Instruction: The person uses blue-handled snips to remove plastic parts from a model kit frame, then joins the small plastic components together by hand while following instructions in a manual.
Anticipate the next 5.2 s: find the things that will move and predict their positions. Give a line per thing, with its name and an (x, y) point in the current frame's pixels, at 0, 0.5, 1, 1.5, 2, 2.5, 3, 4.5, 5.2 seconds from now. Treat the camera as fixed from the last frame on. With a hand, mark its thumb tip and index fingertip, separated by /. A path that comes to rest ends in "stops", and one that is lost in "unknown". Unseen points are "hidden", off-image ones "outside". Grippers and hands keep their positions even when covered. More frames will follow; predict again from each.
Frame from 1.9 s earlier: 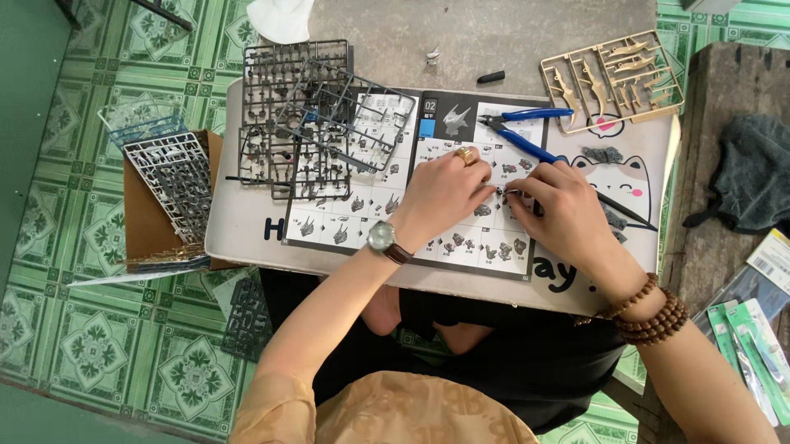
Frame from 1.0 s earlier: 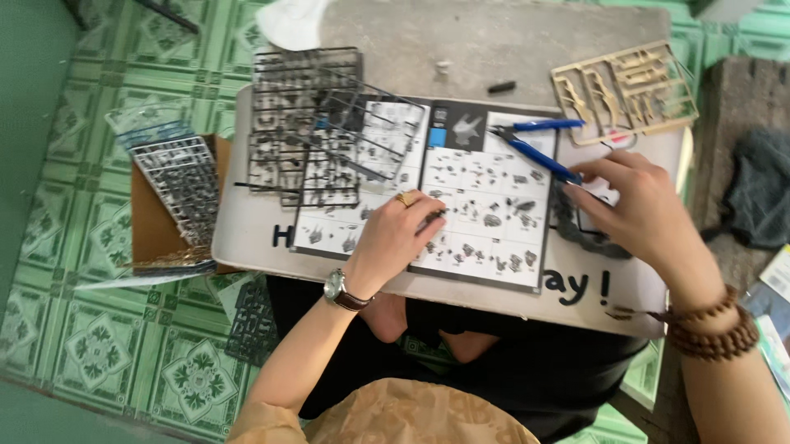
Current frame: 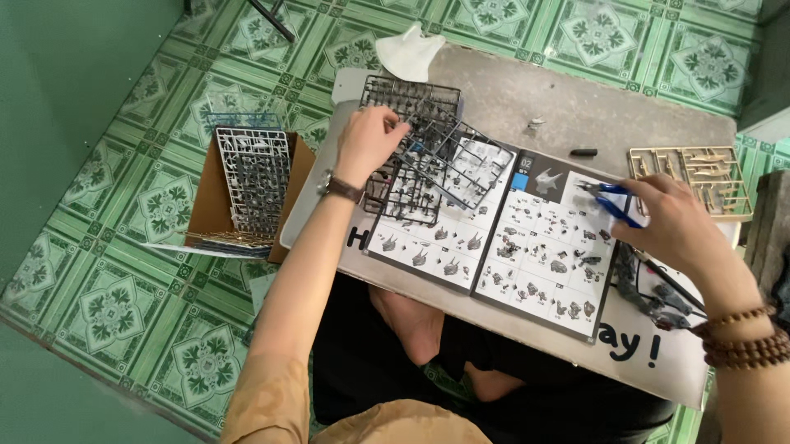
blue-handled snips: (614, 199) (691, 244) (642, 294) (664, 307) (646, 315) (622, 363) (631, 366) (644, 397) (647, 402)
sparse grey plastic sprue frame: (459, 163) (462, 145) (518, 212) (526, 243) (529, 258) (594, 316) (599, 323) (606, 328) (598, 329)
left hand: (410, 124)/(402, 126) (398, 121)/(405, 121) (409, 193)/(418, 190) (456, 265)/(443, 237) (580, 359)/(597, 328) (564, 328)/(567, 303) (595, 350)/(603, 331) (606, 356)/(639, 340) (613, 378)/(645, 354)
right hand: (611, 231)/(617, 181) (687, 263)/(662, 259) (628, 314)/(605, 289) (607, 329)/(612, 298) (595, 343)/(597, 309) (635, 394)/(623, 329) (631, 387)/(644, 341) (677, 379)/(619, 425) (674, 386)/(629, 440)

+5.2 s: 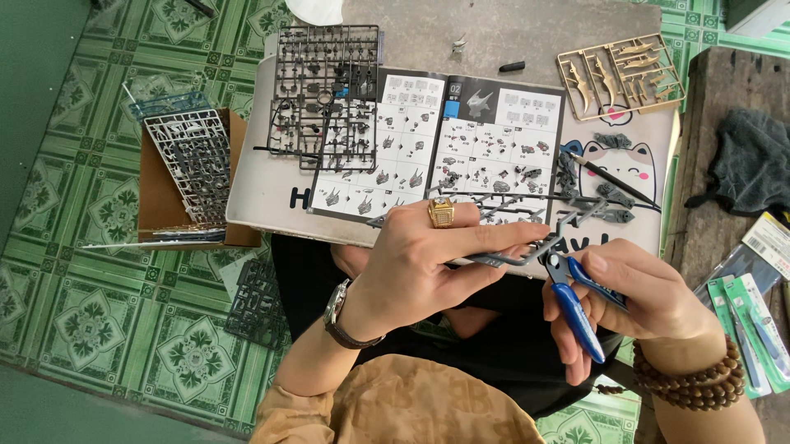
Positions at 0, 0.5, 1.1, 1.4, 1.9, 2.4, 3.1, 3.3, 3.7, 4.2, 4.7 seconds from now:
blue-handled snips: (571, 284) (563, 276) (566, 257) (603, 248) (585, 248) (577, 242) (580, 248) (579, 244) (571, 224) (560, 206) (558, 205)
sparse grey plastic sprue frame: (512, 222) (505, 217) (512, 214) (537, 230) (540, 235) (529, 247) (526, 256) (521, 254) (518, 247) (507, 248) (500, 249)
left hand: (515, 257)/(538, 225) (510, 250)/(532, 221) (503, 223)/(511, 205) (505, 223)/(512, 212) (505, 214)/(504, 215) (505, 219)/(508, 215) (504, 219)/(509, 210) (505, 218)/(511, 206) (518, 204)/(522, 198) (514, 207)/(513, 201) (512, 205)/(506, 201)
right hand: (584, 258)/(554, 320) (576, 248)/(556, 308) (590, 262)/(551, 245) (590, 261)/(605, 250) (548, 255)/(607, 264) (554, 245)/(606, 264) (558, 253)/(612, 273) (555, 250)/(607, 264) (552, 247)/(595, 249) (539, 241)/(582, 230) (537, 222)/(580, 226)

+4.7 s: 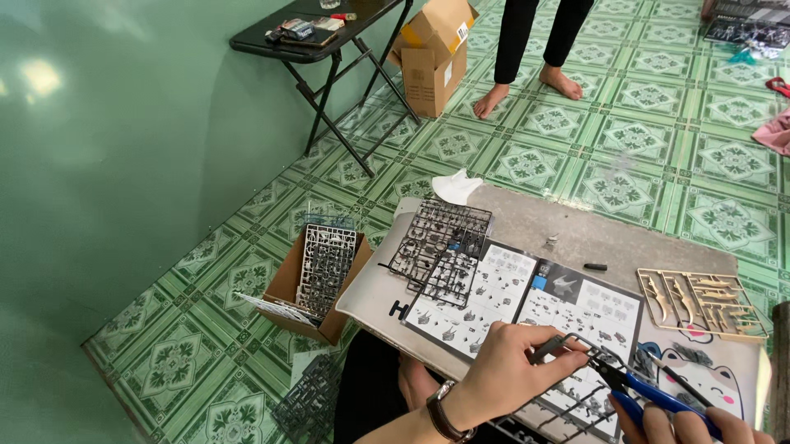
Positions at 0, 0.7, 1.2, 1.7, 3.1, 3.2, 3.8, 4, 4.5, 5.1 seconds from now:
blue-handled snips: (631, 387) (628, 383) (631, 398) (633, 405) (643, 402) (645, 400) (615, 394) (608, 393) outside (757, 341)
sparse grey plastic sprue frame: (570, 395) (570, 398) (584, 398) (582, 414) (579, 397) (577, 397) (547, 417) (539, 420) (679, 292) (671, 301)
tiny grey plastic piece: hidden hidden hidden hidden hidden hidden (536, 346) (529, 351) (512, 335) (508, 341)
left hand: (585, 357)/(580, 355) (583, 345)/(578, 351) (586, 357)/(581, 366) (585, 363)/(589, 361) (579, 349)/(579, 358) (578, 348)/(576, 359) (540, 355)/(538, 348) (534, 361)/(537, 354) (508, 338)/(509, 332) (507, 344)/(509, 342)
right hand: (609, 398)/(654, 416) (615, 389)/(660, 410) (625, 402)/(663, 427) (626, 408)/(665, 431) (623, 406)/(687, 439) (631, 408)/(675, 418) (598, 399)/(606, 420) (593, 405)/(596, 411) (766, 318)/(764, 328) (729, 327)/(758, 352)

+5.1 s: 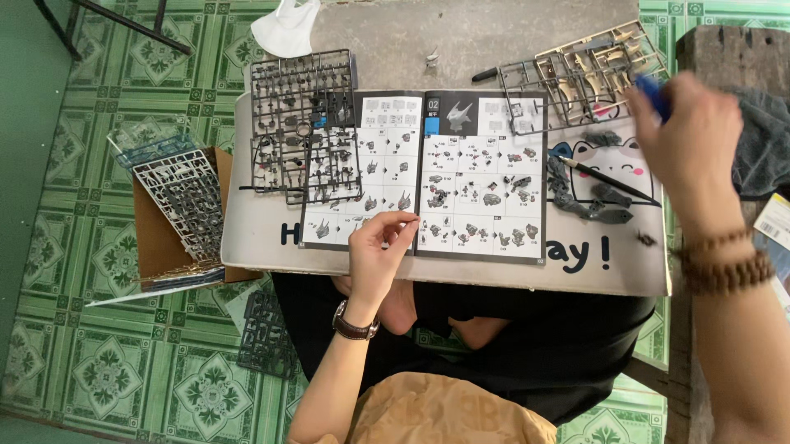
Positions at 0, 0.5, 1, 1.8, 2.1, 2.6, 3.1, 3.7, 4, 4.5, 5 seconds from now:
blue-handled snips: (654, 96) (505, 220) stops
small dark grey model part: hidden hidden hidden hidden (505, 173) (488, 206) (486, 207) (484, 214) (484, 216) (487, 225) (495, 242)
tiny grey plastic piece: (416, 220) (419, 219) (422, 219) (425, 219) (444, 216) (463, 208) (479, 209) (478, 215) (479, 217) (481, 226) (484, 238)
left hand: (415, 224)/(417, 220) (418, 225)/(417, 218) (420, 225)/(421, 218) (424, 225)/(426, 215) (441, 223)/(444, 215) (461, 216)/(465, 207) (475, 215)/(479, 209) (476, 220)/(477, 209) (478, 223)/(477, 210) (477, 228)/(480, 223) (478, 238)/(478, 236)
right hand: (629, 93)/(657, 110) (511, 233)/(522, 218) (513, 214)/(524, 209) (512, 178)/(509, 177) (512, 182)/(505, 175) (496, 209)/(489, 198) (496, 213)/(485, 208) (492, 217)/(486, 212) (491, 220)/(485, 214) (493, 226)/(487, 225) (505, 247)/(499, 239)

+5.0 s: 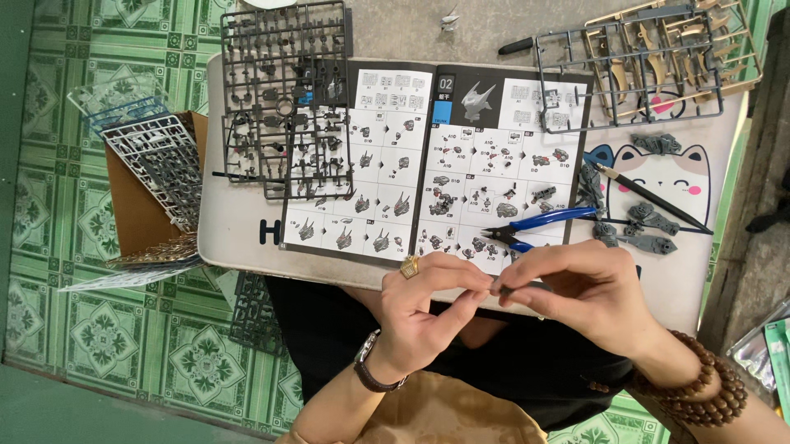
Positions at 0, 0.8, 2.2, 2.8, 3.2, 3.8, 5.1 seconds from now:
small dark grey model part: (504, 290) (510, 312) (518, 311) (492, 310) (484, 296) (483, 255) hidden
tiny grey plastic piece: (490, 289) (504, 316) (510, 316) (486, 311) hidden hidden hidden
left hand: (482, 287)/(482, 285) (491, 312)/(498, 310) (506, 319)/(503, 312) (482, 314)/(482, 306) (464, 302)/(465, 305) (442, 216)/(443, 206) (443, 278)/(449, 272)
right hand: (515, 298)/(509, 287) (520, 315)/(509, 304) (528, 321)/(529, 304) (503, 320)/(501, 308) (496, 307)/(490, 290) (492, 266)/(486, 251) (488, 268)/(482, 259)

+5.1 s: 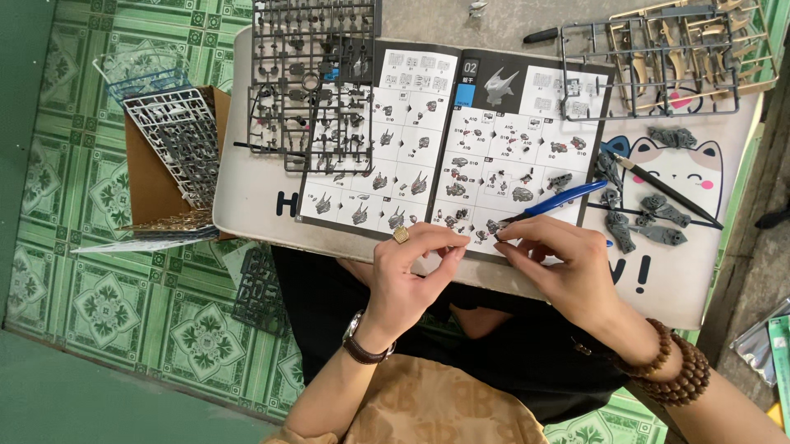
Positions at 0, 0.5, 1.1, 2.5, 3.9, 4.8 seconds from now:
left hand: (460, 251)/(467, 244) (444, 251)/(449, 240) (453, 257)/(450, 247) (449, 248)/(450, 240) (439, 222)/(441, 221) (458, 216)/(454, 213)

